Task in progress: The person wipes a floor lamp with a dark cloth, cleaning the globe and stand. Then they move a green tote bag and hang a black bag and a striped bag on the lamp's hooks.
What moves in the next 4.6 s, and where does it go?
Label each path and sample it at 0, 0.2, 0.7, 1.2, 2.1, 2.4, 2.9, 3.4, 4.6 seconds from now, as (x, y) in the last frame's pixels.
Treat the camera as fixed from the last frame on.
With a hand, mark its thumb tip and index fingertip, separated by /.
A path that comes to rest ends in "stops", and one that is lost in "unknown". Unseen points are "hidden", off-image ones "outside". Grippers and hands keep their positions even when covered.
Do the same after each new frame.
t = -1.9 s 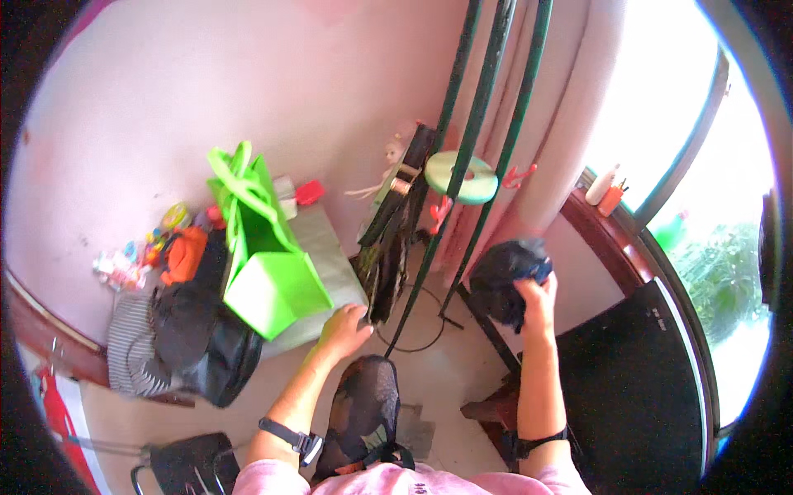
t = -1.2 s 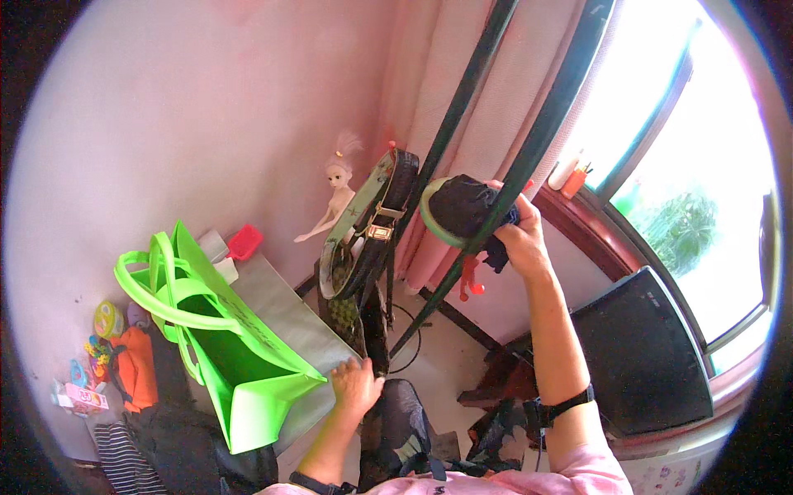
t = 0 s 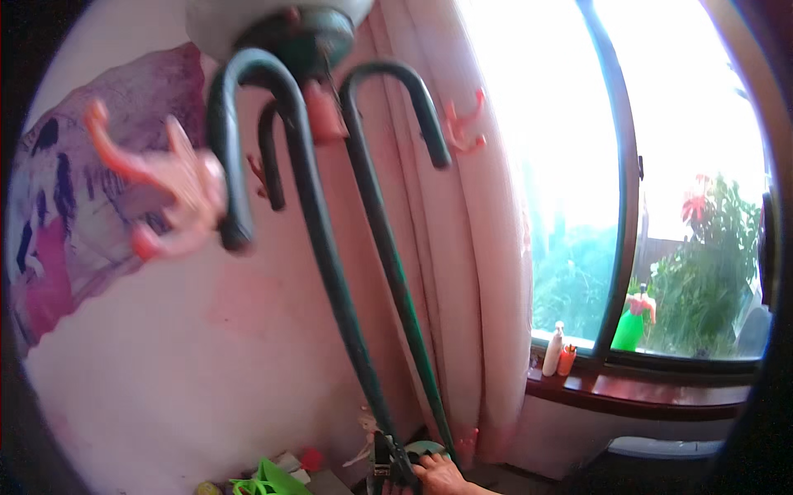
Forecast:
dark cleaning cloth: (413, 463) (425, 464) (556, 306) (618, 63) outside outside (256, 27) (250, 62) (547, 62)
left hand: outside/(407, 485) outside/(409, 486) (369, 370)/(335, 328) (366, 303)/(364, 301) (367, 216)/(372, 228) (283, 235)/(319, 182) (304, 211)/(344, 169) (350, 195)/(373, 207) (362, 223)/(326, 182)
right hand: (420, 481)/(411, 468) (426, 479)/(418, 470) (600, 285)/(570, 280) (647, 3)/(607, 4) outside outside (229, 11)/(246, 15) (199, 64)/(212, 42) (551, 24)/(537, 25)

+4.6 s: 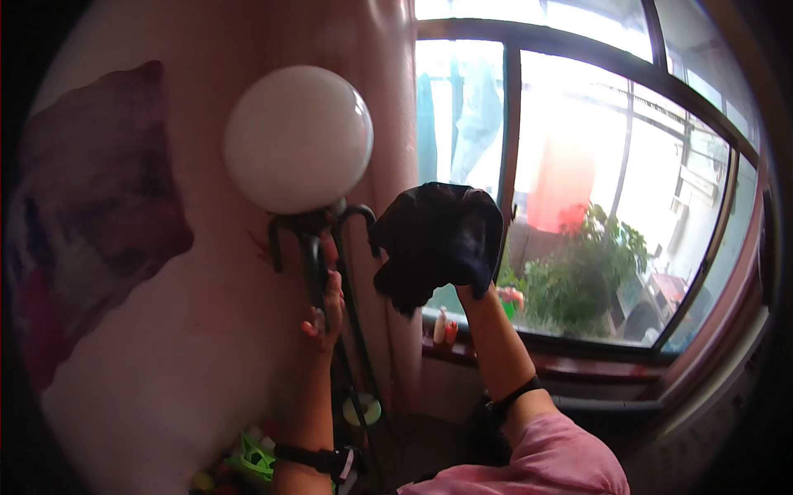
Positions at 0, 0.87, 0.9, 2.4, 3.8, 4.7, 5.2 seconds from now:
dark cleaning cloth: (439, 241) (422, 350) (418, 352) (399, 134) (265, 61) (258, 89) (275, 130)
left hand: (331, 277)/(319, 265) (408, 342)/(402, 328) (399, 339)/(396, 327) (254, 145)/(205, 128) (299, 152)/(238, 127) (298, 154)/(233, 129) (340, 224)/(309, 204)
right hand: (448, 227)/(446, 202) (442, 321)/(444, 306) (448, 315)/(453, 299) (380, 92)/(370, 107) (281, 64)/(277, 71) (236, 103)/(248, 104) (270, 211)/(253, 208)

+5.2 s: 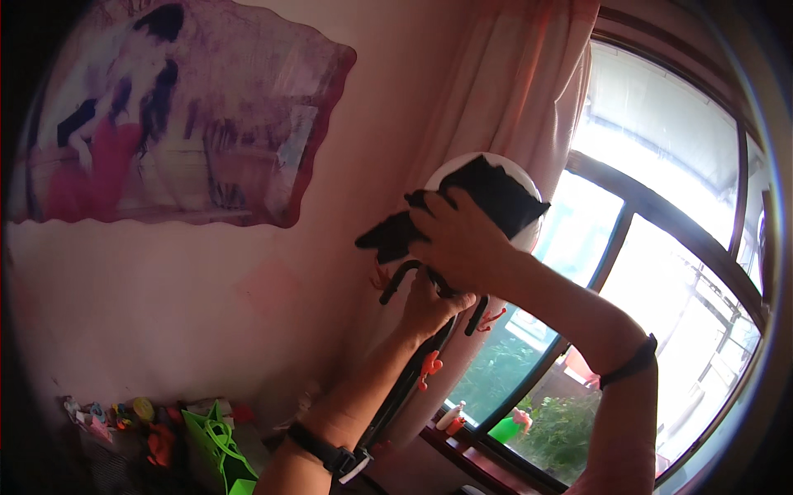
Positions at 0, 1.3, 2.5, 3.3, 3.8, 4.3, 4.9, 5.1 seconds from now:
dark cleaning cloth: (477, 200) (533, 235) (498, 273) (492, 281) (469, 354) (324, 288) (473, 142) (470, 162)
left hand: (473, 297)/(449, 267) (457, 297)/(449, 261) (458, 301)/(451, 276) (447, 294)/(441, 263) (447, 279)/(427, 265) (308, 273)/(304, 244) (487, 169)/(464, 146) (488, 140)/(478, 150)
right hand: (437, 259)/(422, 247) (509, 265)/(526, 240) (530, 244)/(515, 231) (501, 272)/(502, 257) (502, 352)/(488, 327) (539, 280)/(535, 262) (526, 162)/(505, 166) (529, 162)/(506, 162)

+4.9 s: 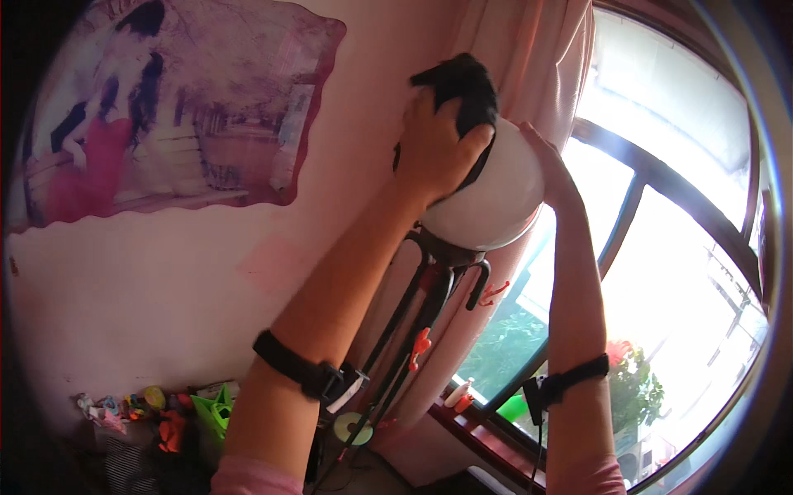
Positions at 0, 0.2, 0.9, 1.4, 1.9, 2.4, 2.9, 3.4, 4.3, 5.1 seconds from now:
dark cleaning cloth: (463, 101) (465, 125) (406, 191) (466, 116) (418, 235) (406, 217) (489, 242) (532, 242) (511, 162) (520, 158)
left hand: (480, 129)/(456, 107) (483, 101)/(474, 113) (418, 187)/(407, 177) (476, 97)/(480, 109) (433, 157)/(447, 168) (400, 196)/(412, 192) (464, 269)/(472, 238) (519, 213)/(508, 194) (493, 210)/(459, 130) (488, 202)/(450, 127)
right hand: (525, 123)/(504, 129) (528, 123)/(504, 124) (536, 125)/(518, 129) (532, 128)/(514, 129) (531, 127)/(510, 129) (528, 122)/(509, 131) (522, 125)/(496, 122) (531, 264)/(553, 214) (483, 155)/(472, 143) (525, 133)/(500, 129)

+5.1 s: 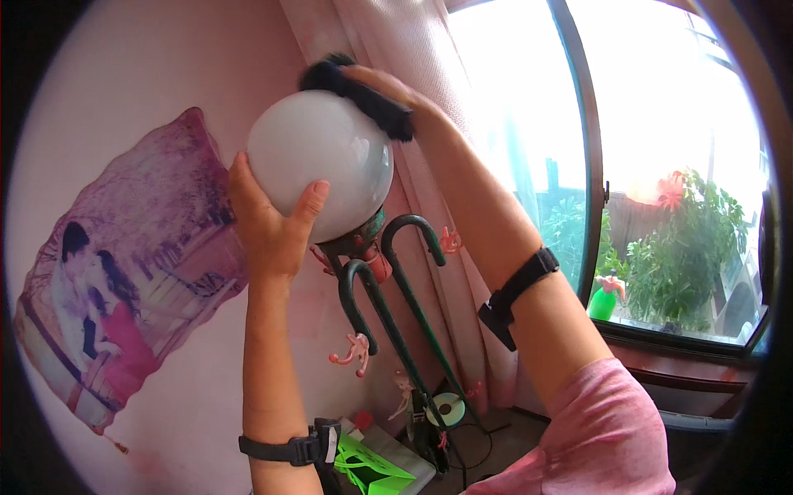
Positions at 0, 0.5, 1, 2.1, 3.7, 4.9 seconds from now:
dark cleaning cloth: (359, 95) (366, 103) (427, 183) (288, 225) (383, 174) (413, 277)
left hand: (321, 186)/(244, 157) (330, 191)/(243, 161) (340, 182)/(241, 154) (360, 184)/(346, 141) (371, 256)/(291, 223) (359, 283)/(320, 226)
right hand: (332, 74)/(319, 90) (353, 94)/(344, 96) (381, 109)/(359, 121) (306, 229)/(296, 213) (376, 178)/(384, 124) (424, 293)/(420, 277)

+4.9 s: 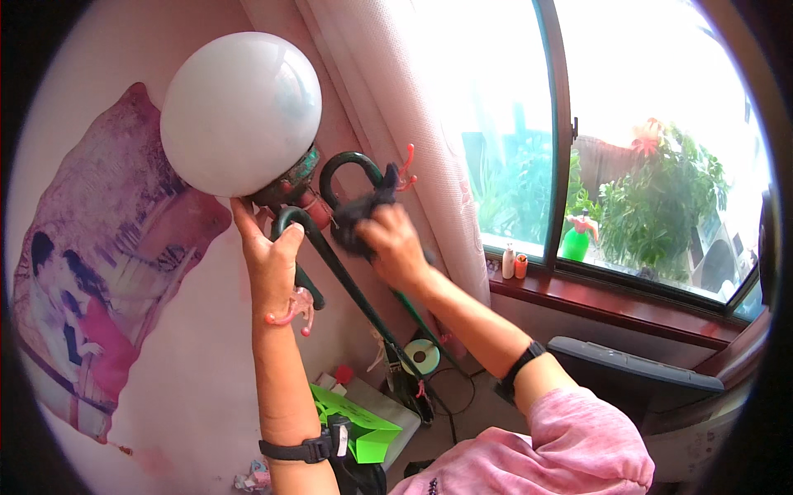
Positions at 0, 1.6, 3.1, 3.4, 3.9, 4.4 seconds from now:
dark cleaning cloth: (362, 219) (436, 201) (407, 214) (427, 208) (410, 213) (429, 198)
right hand: (376, 236)/(369, 219) (447, 198)/(444, 168) (418, 216)/(403, 190) (435, 207)/(424, 184) (411, 186)/(397, 174) (424, 180)/(411, 175)

